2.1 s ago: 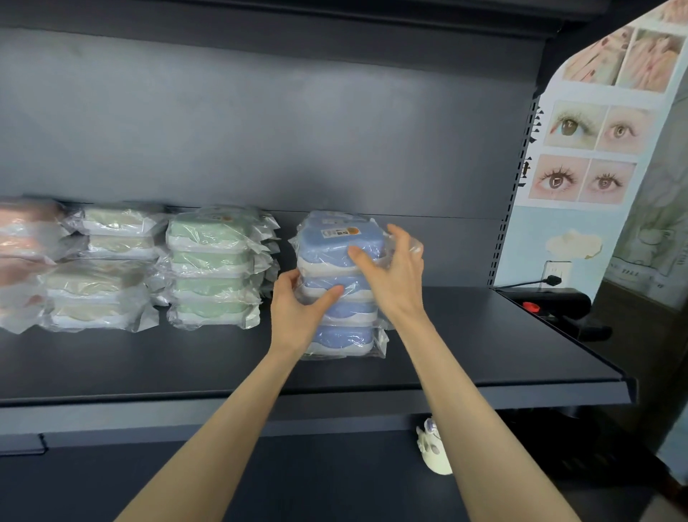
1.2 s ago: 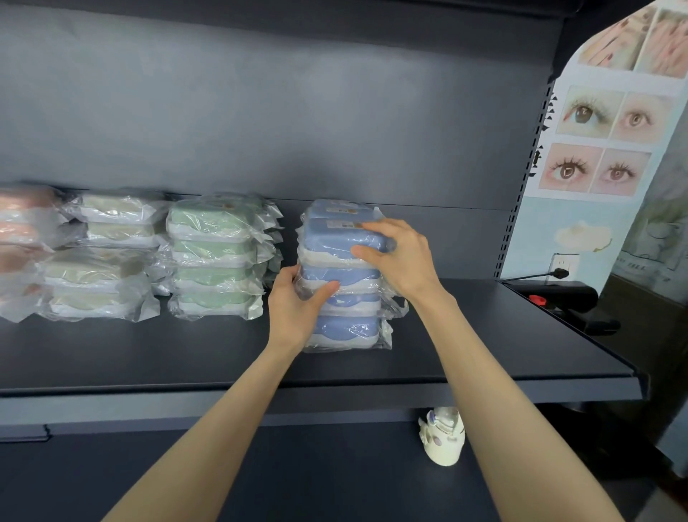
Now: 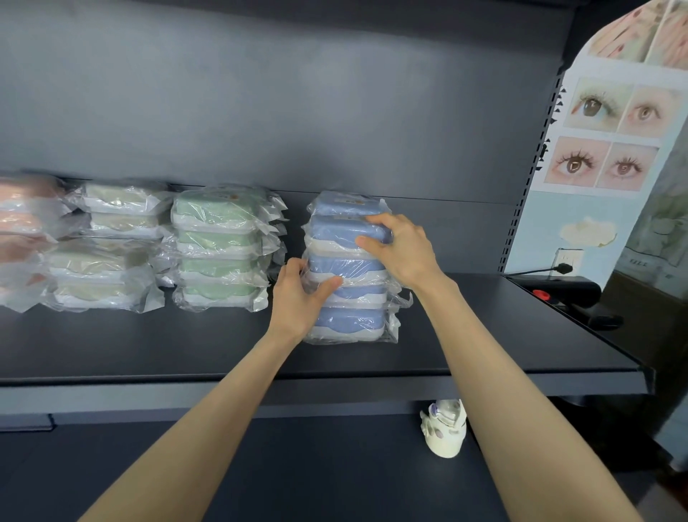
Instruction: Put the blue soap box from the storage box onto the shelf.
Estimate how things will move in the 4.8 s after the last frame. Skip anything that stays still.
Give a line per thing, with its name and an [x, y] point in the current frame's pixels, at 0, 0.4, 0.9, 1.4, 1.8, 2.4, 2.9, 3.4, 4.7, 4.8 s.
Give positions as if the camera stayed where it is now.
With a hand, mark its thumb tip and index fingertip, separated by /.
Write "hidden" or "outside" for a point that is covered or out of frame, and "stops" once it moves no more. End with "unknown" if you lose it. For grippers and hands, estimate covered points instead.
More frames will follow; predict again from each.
left hand: [339, 278]/[316, 269] [334, 278]/[311, 261] [324, 282]/[304, 261] [404, 286]/[382, 226] outside outside outside outside outside outside
right hand: [358, 235]/[365, 216] [357, 235]/[374, 209] [362, 238]/[377, 214] [504, 266]/[512, 227] outside outside outside outside outside outside

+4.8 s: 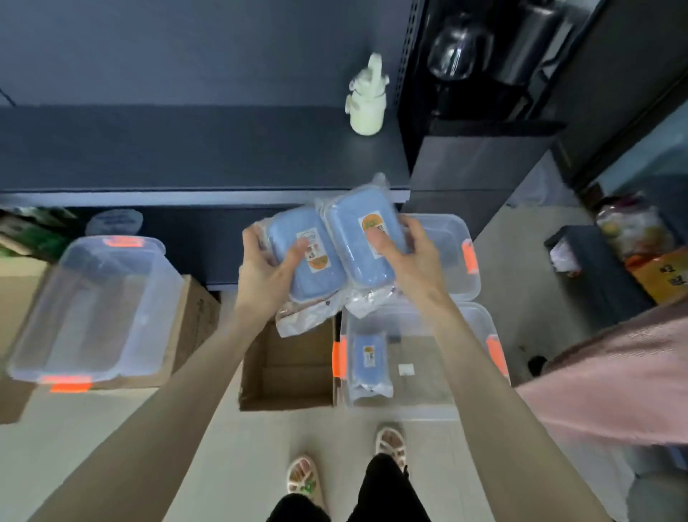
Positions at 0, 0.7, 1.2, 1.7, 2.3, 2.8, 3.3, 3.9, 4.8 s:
wrapped blue soap box: [305, 253] outside outside outside outside outside outside outside outside
wrapped blue soap box: [367, 235] outside outside outside outside outside outside outside outside
left hand: [305, 239]/[276, 231] outside outside outside outside outside outside outside outside
right hand: [367, 225]/[380, 218] outside outside outside outside outside outside outside outside

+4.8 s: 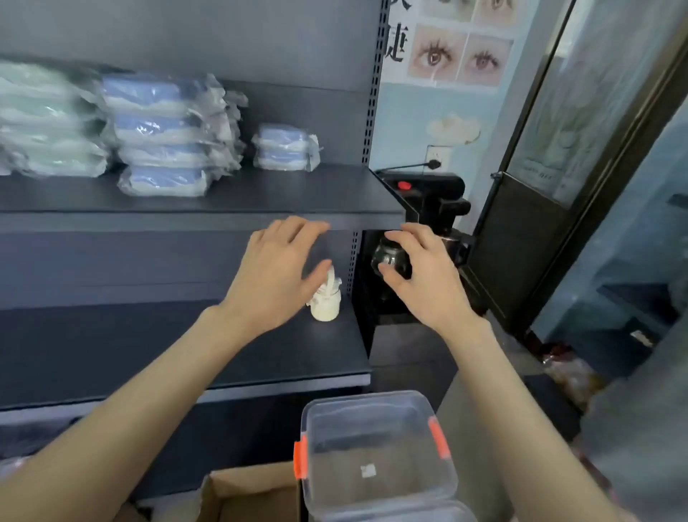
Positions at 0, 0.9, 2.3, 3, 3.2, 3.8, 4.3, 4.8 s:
wrapped blue soap box: hidden outside outside outside outside [150, 392] [247, 187] [293, 127]
wrapped blue soap box: hidden hidden outside outside outside [63, 435] [193, 217] [262, 166]
left hand: [326, 260]/[324, 226] outside outside outside outside [58, 425]/[48, 369] [190, 219]/[155, 184] [254, 168]/[236, 153]
right hand: [382, 261]/[388, 229] outside outside outside/[353, 521] outside [140, 427]/[200, 361] [251, 213]/[277, 177] [303, 139]/[322, 126]

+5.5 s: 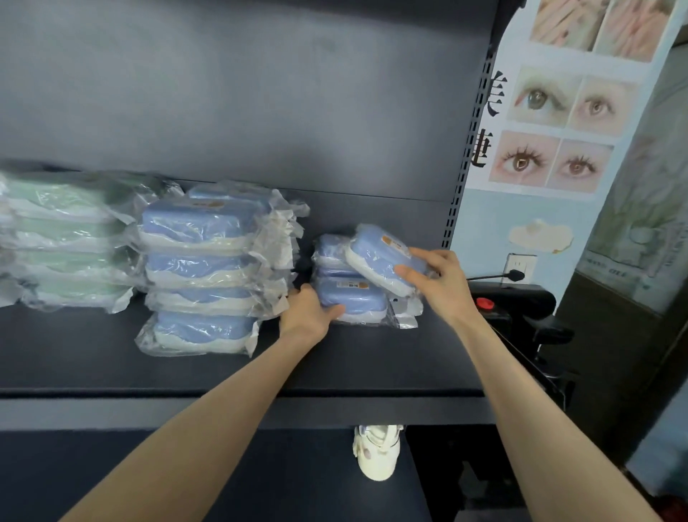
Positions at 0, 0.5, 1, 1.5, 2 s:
wrapped blue soap box: [385, 259] [352, 269] [350, 268] stops
left hand: [341, 301]/[313, 297] [339, 307]/[311, 288] [325, 300]/[311, 293] stops
right hand: [395, 269]/[404, 250] [364, 270]/[368, 247] [363, 279]/[365, 255] stops

